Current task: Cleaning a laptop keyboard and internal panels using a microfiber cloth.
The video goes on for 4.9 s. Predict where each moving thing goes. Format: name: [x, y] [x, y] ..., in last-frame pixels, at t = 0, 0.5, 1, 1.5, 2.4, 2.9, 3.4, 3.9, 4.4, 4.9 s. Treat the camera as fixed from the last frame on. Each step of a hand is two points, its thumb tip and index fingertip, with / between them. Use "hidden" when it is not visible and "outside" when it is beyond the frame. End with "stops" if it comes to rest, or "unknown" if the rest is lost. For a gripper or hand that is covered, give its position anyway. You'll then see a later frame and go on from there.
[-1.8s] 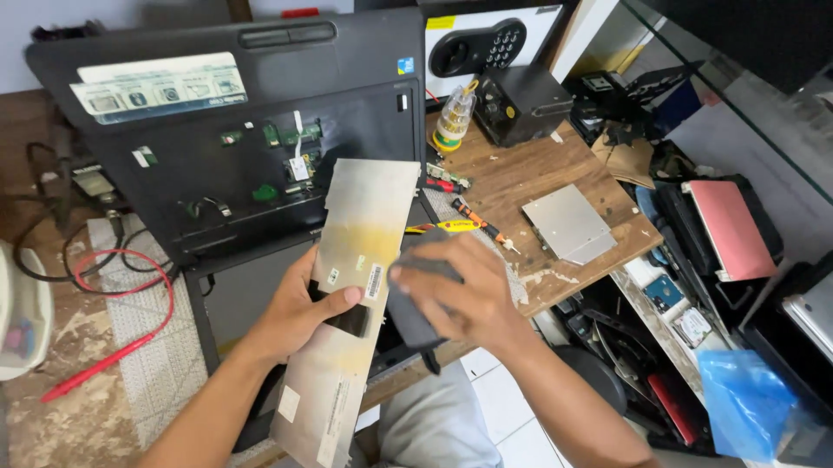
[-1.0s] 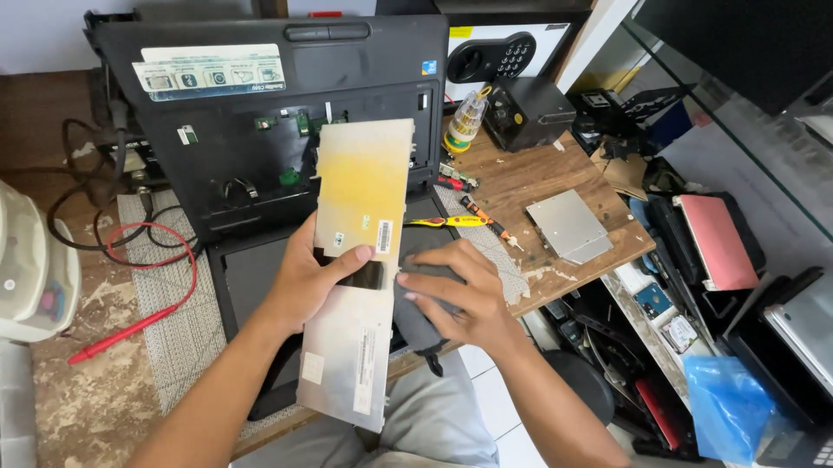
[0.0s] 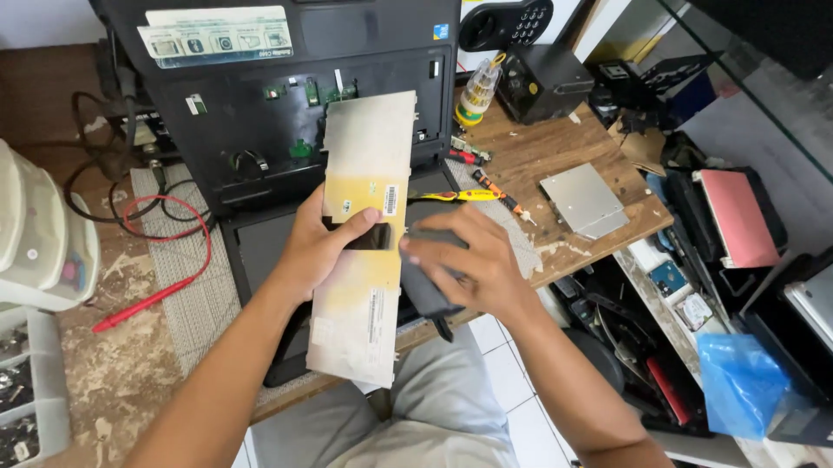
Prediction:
silver-backed laptop keyboard: [362, 238] [358, 234] [343, 220] [330, 212] [254, 116] [305, 148] [304, 155] [291, 212] [248, 263] [266, 264]
gray microfiber cloth: [429, 276] [427, 302] [439, 287] [425, 328] [366, 179] [393, 203] [381, 231] [388, 254] [398, 275] [399, 280]
left hand: [387, 213]/[369, 202] [383, 213]/[362, 200] [358, 195]/[341, 187] [348, 180]/[320, 176] [253, 155]/[234, 146] [261, 165]/[287, 165] [307, 178]/[289, 151] [305, 231]/[278, 205] [277, 269]/[240, 266] [287, 271]/[257, 268]
right hand: [417, 254]/[401, 254] [407, 283]/[395, 283] [424, 262]/[415, 253] [411, 315]/[401, 313] [351, 172]/[341, 166] [376, 208]/[369, 202] [361, 232]/[371, 239] [380, 264]/[369, 265] [371, 272]/[365, 274] [365, 282]/[360, 283]

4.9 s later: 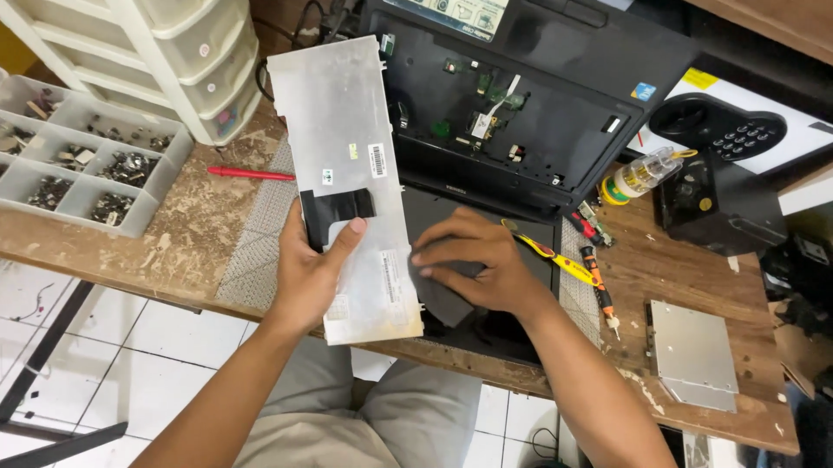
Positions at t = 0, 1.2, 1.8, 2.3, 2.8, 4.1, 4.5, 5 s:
silver-backed laptop keyboard: [348, 199] [332, 175] [367, 195] [396, 226] [393, 262] [372, 245] [390, 228] [385, 217]
gray microfiber cloth: [448, 289] [468, 309] [478, 270] [497, 241] [512, 226] [513, 260] [511, 256] [527, 246]
left hand: [360, 216]/[339, 198] [354, 192]/[324, 175] [378, 223]/[357, 195] [397, 260]/[384, 215] [382, 291]/[383, 242] [347, 271]/[359, 244] [389, 218]/[407, 183] [472, 176]/[429, 191]
right hand: [416, 270]/[412, 266] [436, 294]/[431, 297] [459, 254]/[459, 245] [487, 226]/[493, 217] [507, 196]/[513, 191] [487, 241]/[483, 226] [479, 237]/[480, 223] [503, 220]/[503, 215]

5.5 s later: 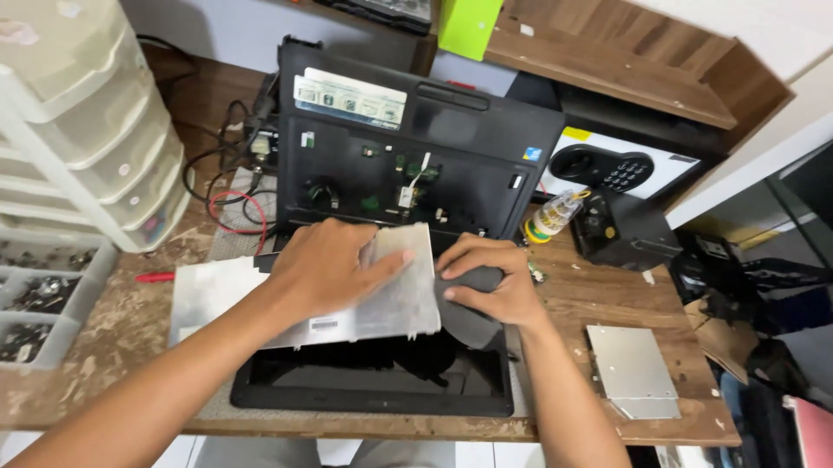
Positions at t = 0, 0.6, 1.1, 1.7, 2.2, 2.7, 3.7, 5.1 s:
silver-backed laptop keyboard: [307, 294] [352, 261] [335, 287] [317, 277] [322, 281] [332, 292] [341, 276] [341, 265]
gray microfiber cloth: [470, 306] [511, 303] [498, 274] [488, 314] [487, 303] [502, 271] [481, 303] [474, 284]
left hand: [407, 255]/[355, 274] [454, 233]/[401, 254] [447, 278]/[406, 275] [430, 245]/[392, 247] [438, 255]/[403, 253] [453, 305]/[421, 288] [443, 334]/[415, 304] [442, 327]/[401, 295]
right hand: [439, 292]/[443, 280] [477, 300]/[482, 284] [473, 260]/[480, 250] [453, 318]/[460, 302] [452, 298]/[461, 286] [484, 256]/[489, 247] [449, 314]/[449, 295] [456, 269]/[456, 265]

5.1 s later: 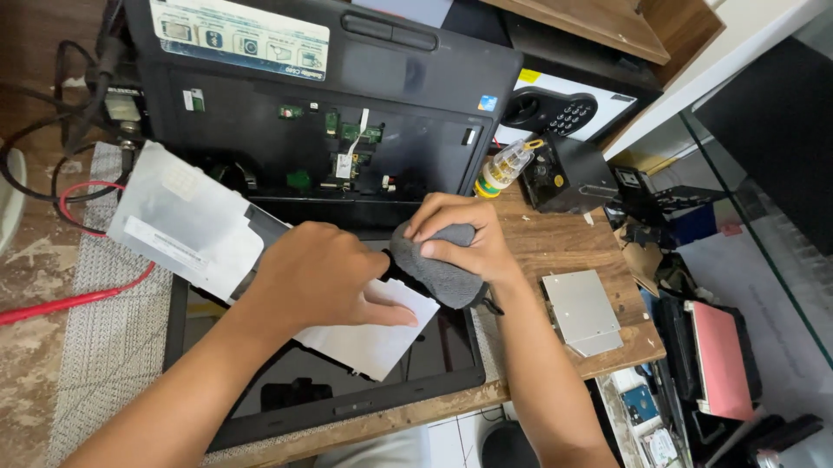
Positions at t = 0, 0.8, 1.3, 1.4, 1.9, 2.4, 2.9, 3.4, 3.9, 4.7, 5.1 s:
silver-backed laptop keyboard: [273, 263] [265, 261] [281, 214] [297, 187] [319, 187] [313, 209] [323, 221] [328, 225] [350, 249] [353, 251] [365, 266]
gray microfiber cloth: [439, 265] [445, 298] [464, 284] [471, 279] [450, 295] [430, 276] [425, 306] [434, 283] [444, 275] [442, 276] [455, 276]
left hand: [407, 316]/[354, 285] [396, 321]/[356, 290] [398, 243]/[377, 230] [370, 210]/[347, 199] [343, 208]/[327, 209] [321, 228]/[303, 261] [323, 217]/[313, 259] [331, 220]/[314, 266] [348, 250]/[327, 292] [354, 250]/[330, 288] [366, 263]/[329, 294]
right hand: [416, 251]/[415, 246] [401, 309]/[397, 297] [416, 274]/[414, 273] [431, 264]/[427, 266] [403, 298]/[410, 286] [410, 274]/[403, 249] [385, 304]/[397, 291] [399, 288]/[414, 280] [408, 255]/[428, 250] [407, 252]/[426, 248] [429, 251]/[443, 241]

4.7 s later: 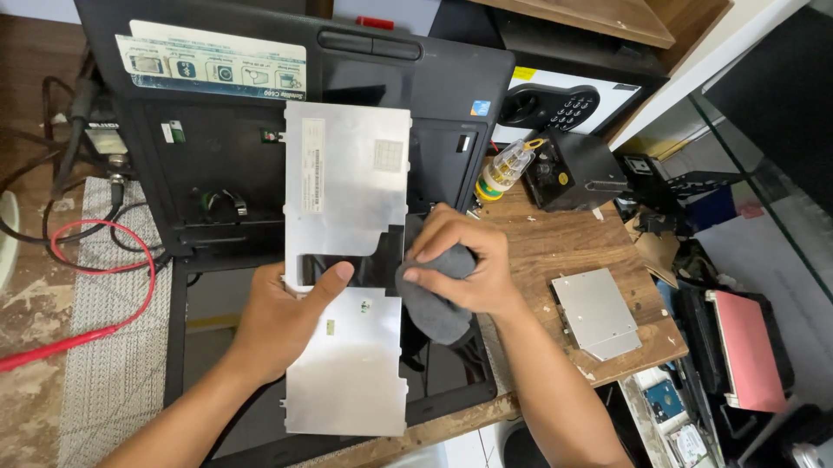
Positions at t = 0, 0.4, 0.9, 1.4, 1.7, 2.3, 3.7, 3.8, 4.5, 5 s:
silver-backed laptop keyboard: [345, 270] [358, 286] [353, 284] [357, 293] [365, 301] [364, 306] [363, 323] [366, 329] [368, 360] [355, 344]
gray microfiber cloth: [436, 294] [450, 294] [446, 289] [457, 276] [472, 277] [478, 269] [522, 258] [532, 261] [538, 280] [534, 279]
left hand: [347, 270]/[324, 310] [359, 283]/[322, 318] [356, 281]/[331, 314] [362, 293]/[313, 321] [368, 303]/[351, 321] [366, 308]/[370, 299] [372, 330]/[376, 323] [373, 339]/[379, 328] [372, 367]/[378, 360] [358, 348]/[367, 340]
right hand: [399, 271]/[418, 266] [421, 268]/[435, 258] [415, 267]/[428, 258] [436, 245]/[452, 239] [452, 244]/[465, 236] [460, 234]/[473, 228] [506, 217]/[499, 216] [513, 219]/[506, 219] [500, 275]/[500, 264] [493, 265]/[494, 255]

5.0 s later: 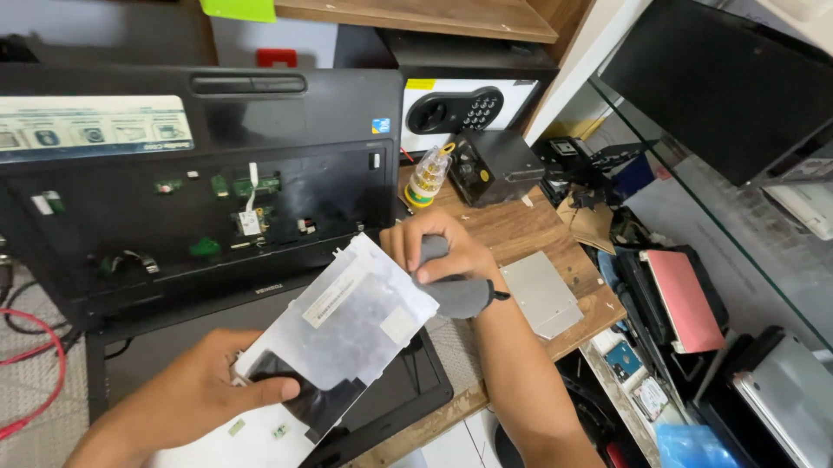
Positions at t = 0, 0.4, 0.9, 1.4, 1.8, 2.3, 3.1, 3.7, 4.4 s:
silver-backed laptop keyboard: [299, 383] [279, 380] [270, 373] [267, 376] [272, 370] [270, 389] [264, 383] [254, 367] [268, 314]
gray microfiber cloth: [456, 286] [443, 285] [450, 280] [446, 276] [435, 252] [326, 332] [345, 311] [335, 316] [347, 285]
left hand: [301, 387]/[313, 376] [295, 372]/[279, 359] [286, 364]/[274, 350] [285, 363]/[273, 350] [277, 360]/[299, 331] [286, 365]/[283, 361] [293, 359]/[301, 347] [273, 337]/[286, 329] [247, 310]/[268, 295]
right hand: [415, 280]/[416, 270] [403, 280]/[402, 270] [414, 280]/[412, 269] [409, 274]/[410, 262] [417, 225]/[422, 224] [279, 311]/[288, 307] [305, 288]/[312, 285] [302, 312]/[308, 309] [334, 271]/[342, 273]

